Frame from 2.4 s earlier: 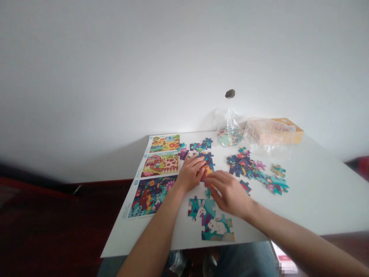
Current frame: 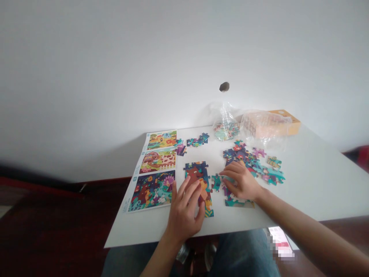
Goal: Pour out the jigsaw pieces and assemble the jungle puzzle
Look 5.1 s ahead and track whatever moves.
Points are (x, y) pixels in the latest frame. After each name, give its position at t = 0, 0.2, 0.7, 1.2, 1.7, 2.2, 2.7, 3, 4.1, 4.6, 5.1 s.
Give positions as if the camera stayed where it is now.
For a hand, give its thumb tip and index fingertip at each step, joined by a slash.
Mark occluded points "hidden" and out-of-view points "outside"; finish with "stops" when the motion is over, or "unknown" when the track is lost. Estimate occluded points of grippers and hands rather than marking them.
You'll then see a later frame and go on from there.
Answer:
left hand: (201, 201)/(204, 187) (203, 205)/(206, 190) (204, 201)/(208, 187) (205, 201)/(207, 187) (205, 201)/(208, 185) (206, 201)/(211, 187) stops
right hand: (223, 182)/(218, 177) (222, 189)/(216, 178) (222, 193)/(214, 183) (218, 196)/(212, 182) (217, 197)/(213, 184) (217, 199)/(213, 189) (237, 194)/(228, 178) (230, 204)/(219, 185) (232, 197)/(224, 177) (235, 191)/(228, 175) (229, 174)/(223, 165)

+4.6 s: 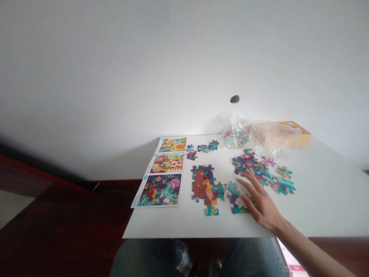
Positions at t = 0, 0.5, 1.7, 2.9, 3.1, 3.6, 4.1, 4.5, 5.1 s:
pink and purple puzzle piece: (191, 155) hidden (193, 155) (196, 155) (197, 156) (199, 155) (206, 161) stops
navy puzzle piece with red patch: hidden hidden hidden hidden (253, 161) (245, 161) (235, 165) (235, 165) (229, 160)
right hand: (244, 197)/(237, 181) (238, 179)/(232, 170) (235, 161)/(238, 153) (250, 164)/(250, 155) (251, 164)/(250, 156) (241, 162)/(240, 154) (231, 166)/(230, 160) (234, 168)/(232, 158) (229, 162)/(227, 156)

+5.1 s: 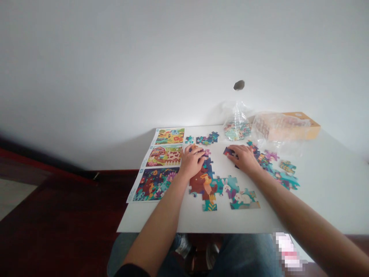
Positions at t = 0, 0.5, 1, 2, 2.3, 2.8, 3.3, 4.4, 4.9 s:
pink and purple puzzle piece: (206, 153) (206, 153) (206, 153) (206, 153) (210, 149) (215, 148) (218, 146) stops
left hand: (205, 157)/(206, 154) (192, 153)/(196, 148) (193, 155)/(198, 149) (191, 153)/(197, 150) (190, 153)/(194, 149) (193, 149)/(190, 147) (195, 151)/(192, 147) (196, 152)/(199, 149) (196, 151)/(202, 148)
right hand: (228, 155)/(227, 148) (236, 153)/(230, 149) (236, 153)/(231, 150) (216, 165)/(209, 156) (213, 160)/(207, 151) (218, 155)/(213, 150) (212, 163)/(206, 159) (213, 159)/(209, 153) (210, 162)/(206, 156)

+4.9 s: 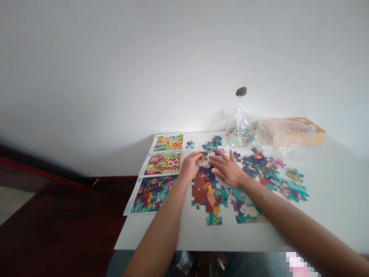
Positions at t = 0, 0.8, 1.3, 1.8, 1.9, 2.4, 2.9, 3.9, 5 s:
navy puzzle piece with orange animal face: (203, 157) (205, 159) (206, 160) (206, 161) (206, 161) (207, 161) (207, 163) stops
left hand: (197, 158)/(204, 155) (200, 159)/(205, 158) (201, 160)/(205, 157) (201, 160)/(202, 159) (201, 160)/(202, 159) (201, 159)/(202, 158) (203, 161)/(203, 160) (208, 163)/(208, 161) (209, 164)/(211, 162)
right hand: (213, 170)/(208, 164) (213, 169)/(209, 163) (214, 169)/(210, 164) (214, 167)/(209, 166) (215, 167)/(209, 166) (216, 168)/(209, 165) (217, 169)/(211, 166) (216, 172)/(210, 167) (230, 163)/(229, 155)

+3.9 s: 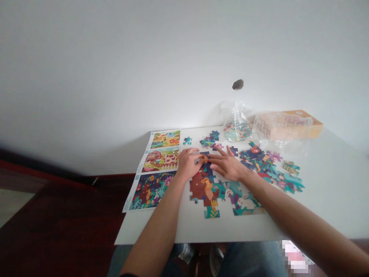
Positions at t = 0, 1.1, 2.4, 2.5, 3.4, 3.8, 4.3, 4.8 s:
navy puzzle piece with red patch: (234, 152) (227, 156) (225, 154) (225, 154) (231, 151) stops
left hand: (204, 159)/(204, 156) (204, 160)/(206, 157) (204, 161)/(207, 158) (204, 161)/(207, 159) (205, 160)/(206, 158) (205, 161)/(207, 158) (205, 161)/(207, 159) (213, 170)/(215, 163)
right hand: (211, 167)/(206, 162) (226, 158)/(225, 150) (228, 154)/(222, 146) (228, 154)/(222, 146) (234, 152)/(230, 146) (228, 154)/(225, 150) (229, 154)/(225, 151) (230, 155)/(227, 149)

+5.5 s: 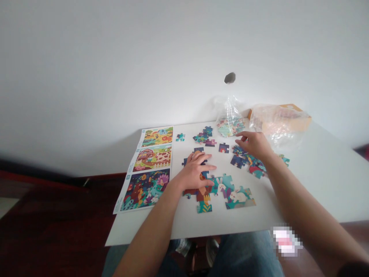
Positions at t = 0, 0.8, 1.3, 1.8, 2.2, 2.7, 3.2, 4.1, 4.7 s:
red and teal puzzle piece: (256, 171) (256, 171) (256, 171) (256, 171) (256, 171) (256, 171) (254, 170) (235, 168) (235, 168)
left hand: (213, 186)/(216, 170) (212, 183)/(216, 170) (203, 161)/(206, 158) (206, 163)/(209, 161) stops
right hand: (238, 141)/(236, 137) (247, 159)/(251, 156) (239, 153)/(245, 153) (225, 156)/(230, 158) (247, 144)/(251, 146) (244, 153)/(246, 152) (253, 170)/(254, 163) (247, 147)/(247, 145) (246, 150)/(250, 145)

